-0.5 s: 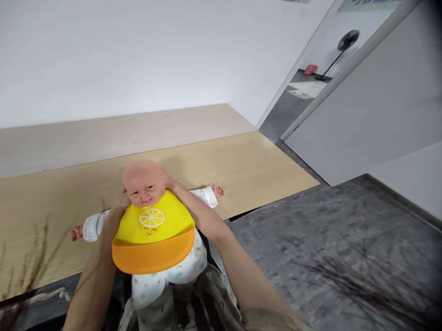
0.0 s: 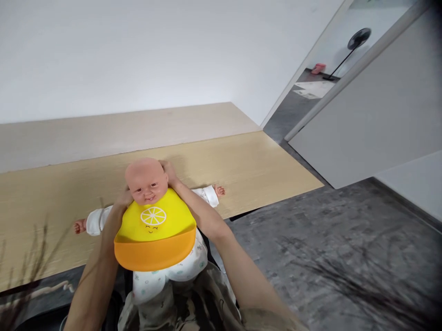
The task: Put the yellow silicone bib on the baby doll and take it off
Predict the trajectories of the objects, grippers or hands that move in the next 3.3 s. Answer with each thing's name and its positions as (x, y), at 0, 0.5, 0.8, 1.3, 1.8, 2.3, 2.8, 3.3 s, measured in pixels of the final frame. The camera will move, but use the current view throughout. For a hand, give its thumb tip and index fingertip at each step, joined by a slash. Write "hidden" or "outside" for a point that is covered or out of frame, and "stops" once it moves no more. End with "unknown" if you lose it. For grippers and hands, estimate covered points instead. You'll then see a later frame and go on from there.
yellow silicone bib: (156, 223) (155, 222) (154, 220) (154, 219) (153, 220) (148, 225) (156, 238) (274, 159)

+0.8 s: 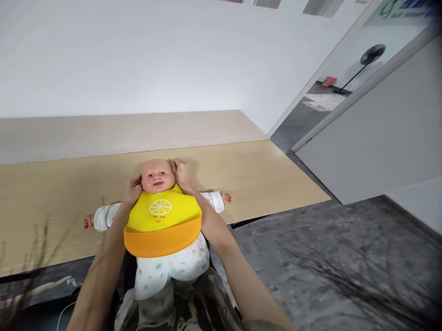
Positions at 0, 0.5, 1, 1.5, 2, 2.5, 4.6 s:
yellow silicone bib: (162, 217) (161, 217) (160, 217) (158, 220) (169, 232) (284, 167) (258, 189)
left hand: (149, 184)/(150, 178) (149, 185)/(150, 180) (152, 184)/(151, 179) (141, 177)/(137, 167) (167, 178)/(143, 147) unknown
right hand: (177, 171)/(169, 177) (172, 161)/(166, 165) (170, 160)/(167, 168) (167, 164)/(164, 168) (183, 163)/(182, 169) (330, 112)/(335, 137) (174, 192)/(177, 194)

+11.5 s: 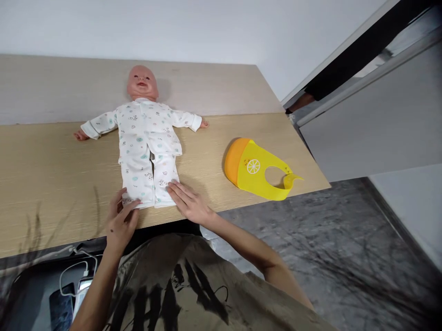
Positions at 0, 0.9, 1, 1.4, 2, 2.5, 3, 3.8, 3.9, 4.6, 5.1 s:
left hand: (137, 207)/(140, 203) (129, 212)/(131, 210) (129, 211)/(130, 207) (127, 212)/(130, 199) (143, 208)/(147, 204) (142, 215)/(147, 212) (121, 161)/(113, 157) (121, 165)/(121, 160) stops
right hand: (178, 200)/(167, 190) (185, 200)/(178, 194) (184, 201)/(178, 194) (181, 201)/(173, 194) (173, 205)/(167, 201) (170, 207)/(166, 207) (180, 153)/(181, 150) (182, 158)/(183, 158) (184, 154)/(184, 155) (168, 141)/(171, 146) (167, 144)/(169, 148)

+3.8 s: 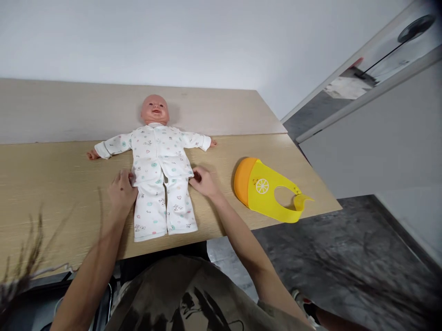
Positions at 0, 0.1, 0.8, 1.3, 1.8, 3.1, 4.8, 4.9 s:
yellow silicone bib: (267, 189) (267, 189) (267, 189) (267, 189) (267, 189) (267, 189) (246, 181) (222, 205)
left hand: (131, 182)/(131, 178) (131, 183)/(133, 178) (134, 181)/(135, 180) (131, 183)/(134, 179) (134, 183)/(136, 179) (132, 185)/(132, 176) (138, 194)/(140, 181) (156, 192)/(158, 182)
right hand: (192, 177)/(193, 177) (194, 173)/(194, 175) (180, 161)/(182, 165) (179, 164)/(180, 167) (173, 161)/(174, 164) (259, 238)/(258, 241) (248, 188)/(232, 177) (235, 204)/(214, 197)

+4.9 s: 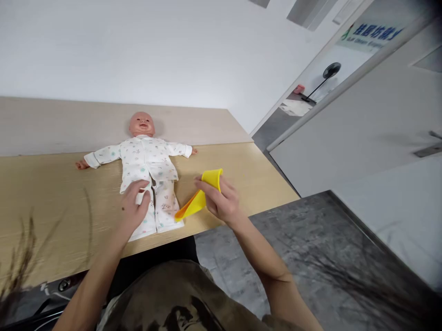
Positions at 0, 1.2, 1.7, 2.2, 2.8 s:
yellow silicone bib: (201, 195) (189, 206) (173, 197) (168, 203) (163, 211)
right hand: (209, 189)/(192, 184) (207, 174)/(202, 147) (209, 174)/(198, 156) (201, 183)/(205, 180) (190, 213)/(183, 201)

